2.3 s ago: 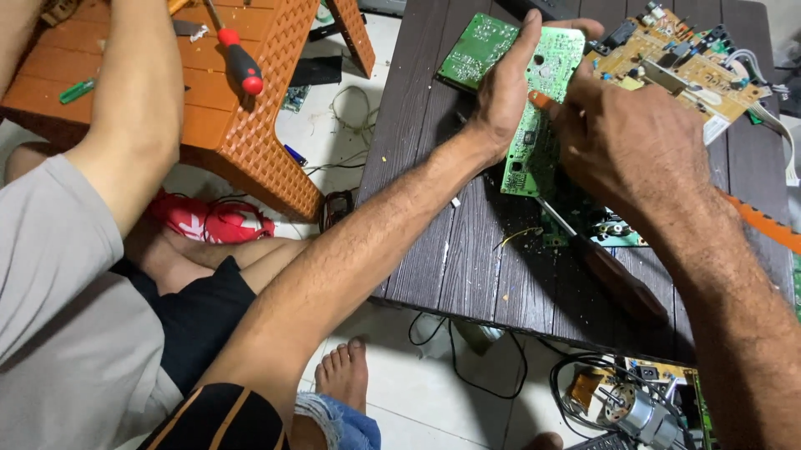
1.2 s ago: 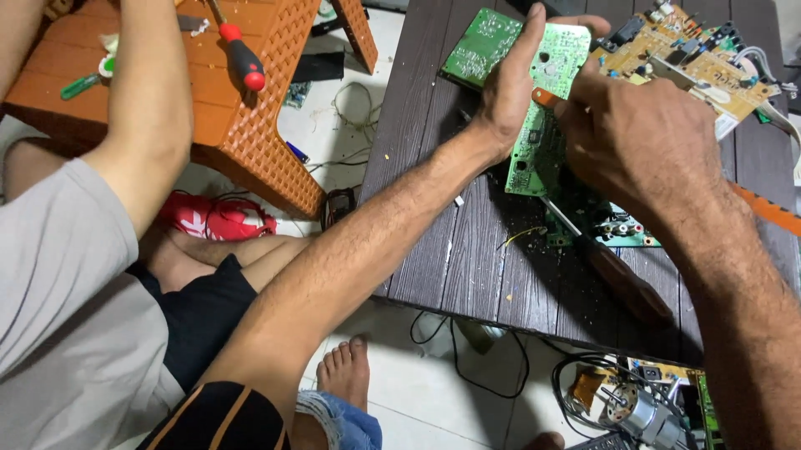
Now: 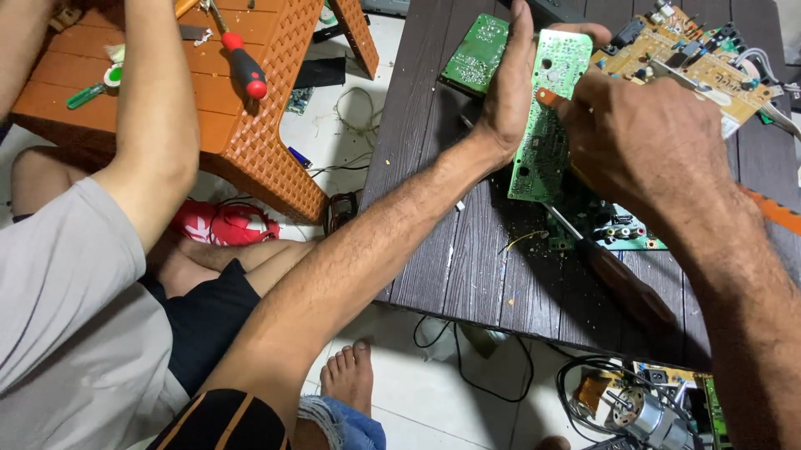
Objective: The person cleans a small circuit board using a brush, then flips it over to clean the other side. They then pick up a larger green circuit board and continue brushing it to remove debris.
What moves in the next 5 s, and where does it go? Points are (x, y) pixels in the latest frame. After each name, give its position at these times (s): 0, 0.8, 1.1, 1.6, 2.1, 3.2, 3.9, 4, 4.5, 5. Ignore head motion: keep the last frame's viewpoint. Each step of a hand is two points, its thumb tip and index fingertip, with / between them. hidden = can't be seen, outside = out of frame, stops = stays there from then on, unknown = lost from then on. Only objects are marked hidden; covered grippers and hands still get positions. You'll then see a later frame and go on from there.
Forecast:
orange hacksaw blade: (751, 200) (750, 204) (743, 201) (740, 195) (748, 188) (738, 193) (741, 187) (732, 195) (737, 187) (741, 177)
left hand: (515, 14)/(603, 38) (515, 14)/(604, 34) outside/(607, 34) outside/(603, 33) outside/(609, 29) (526, 1)/(612, 33) outside/(612, 35) outside/(614, 37) outside/(615, 33) (520, 1)/(612, 32)
right hand: (576, 104)/(603, 110) (568, 103)/(599, 117) (573, 98)/(599, 123) (555, 95)/(593, 115) (579, 89)/(601, 113) (566, 90)/(594, 104) (567, 94)/(598, 123) (564, 93)/(583, 118) (577, 81)/(596, 108) (560, 109)/(592, 124)

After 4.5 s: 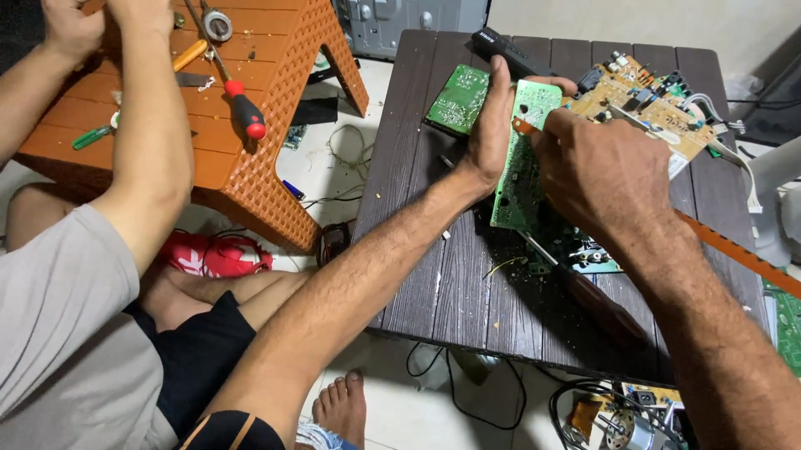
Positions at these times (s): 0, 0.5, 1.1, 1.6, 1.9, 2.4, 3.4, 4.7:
orange hacksaw blade: (686, 222) (686, 214) (699, 223) (692, 224) (693, 229) (719, 255) (685, 223) (475, 243)
right hand: (543, 130)/(563, 153) (530, 154)/(560, 166) (544, 135)/(574, 164) (537, 146)/(570, 165) (534, 135)/(564, 163) (536, 163)/(557, 179) (538, 142)/(575, 163) (504, 248)/(536, 250)

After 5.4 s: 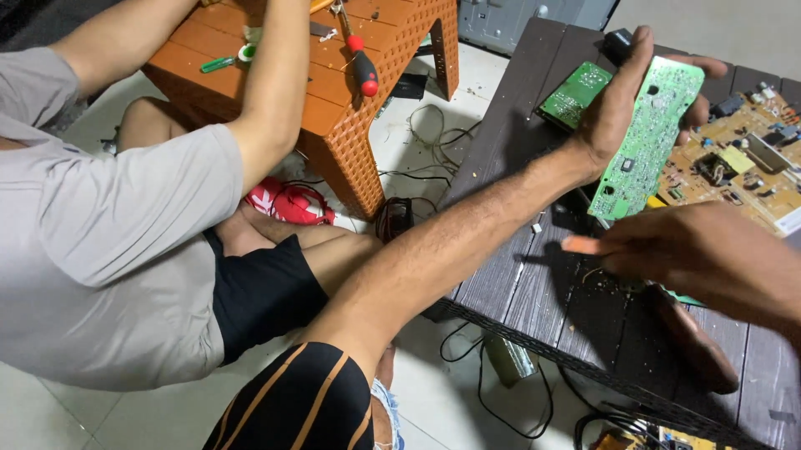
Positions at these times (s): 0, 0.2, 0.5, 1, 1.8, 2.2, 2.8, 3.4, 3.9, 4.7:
small narrow green circuit board: (645, 140) (630, 128) (626, 126) (630, 120) (638, 106) (630, 98) (637, 101) (641, 98) (642, 106) (652, 103)
orange hacksaw blade: (581, 245) (660, 243) (782, 240) stops
yellow-handled paintbrush: (658, 204) (658, 204) (658, 204) (658, 204) (795, 72) (737, 96) (713, 128) (720, 119) (682, 182) (683, 178)
left hand: (640, 34)/(724, 71) (622, 18)/(704, 51) (627, 19)/(711, 49) (638, 14)/(719, 42) (665, 10)/(700, 71) (635, 3)/(712, 1) (654, 1)/(728, 8) outside/(734, 4) outside/(742, 11) (671, 5)/(746, 19)
right hand: (613, 266)/(599, 258) (693, 177)/(687, 177) (727, 127)/(737, 104) (731, 194)/(727, 171) outside (764, 117)/(761, 95) (736, 155)/(729, 129) (741, 147)/(736, 124) (713, 191)/(701, 164) (700, 202)/(703, 192)

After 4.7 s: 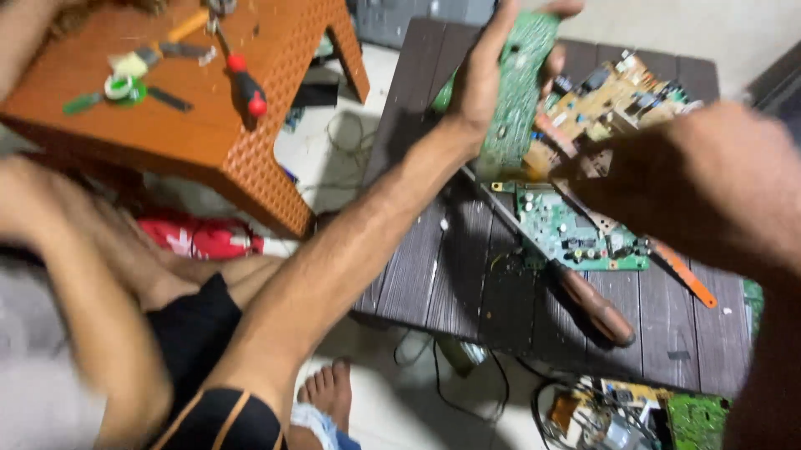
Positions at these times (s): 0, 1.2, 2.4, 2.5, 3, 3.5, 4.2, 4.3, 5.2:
small narrow green circuit board: (517, 96) (523, 98) (532, 90) (524, 88) (525, 81) (499, 78) (505, 102) (508, 107) (482, 117)
orange hacksaw blade: (640, 230) (640, 230) (640, 230) (640, 230) (640, 230) (640, 230) (580, 161) (577, 159) (655, 190)
yellow-handled paintbrush: (551, 165) (550, 147) (582, 96) (549, 163) (579, 114) (556, 252) stops
left hand: (507, 5)/(577, 11) outside/(582, 2) outside outside outside/(572, 5) outside/(547, 15) (483, 9)/(539, 32) (491, 14)/(542, 46) (480, 17)/(537, 23)
right hand: (564, 186)/(569, 174) (606, 158)/(575, 141) (597, 168)/(583, 145) (597, 183)/(572, 155) (604, 137)/(598, 123) (591, 219)/(586, 211) (585, 171)/(614, 168) (591, 169)/(608, 160) (624, 120)/(604, 105)

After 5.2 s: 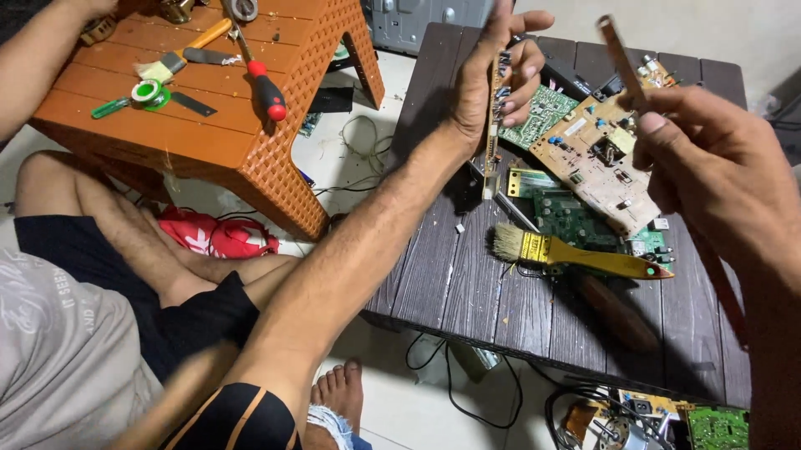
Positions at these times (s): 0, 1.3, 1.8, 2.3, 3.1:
small narrow green circuit board: (496, 119) (511, 131) (514, 136) (519, 132) (511, 114)
orange hacksaw blade: (676, 188) (547, 111) (549, 113) (547, 114) hidden
large tan and green circuit board: (611, 148) (611, 148) (611, 148) (611, 148) (631, 152)
left hand: (495, 20)/(551, 25) (537, 60)/(590, 70) (549, 60)/(600, 76) (551, 67)/(598, 84) (513, 27)/(577, 41)
right hand: (641, 120)/(620, 106) (554, 128)/(565, 134) (568, 122)/(580, 144) (566, 130)/(567, 138) (620, 118)/(636, 126)

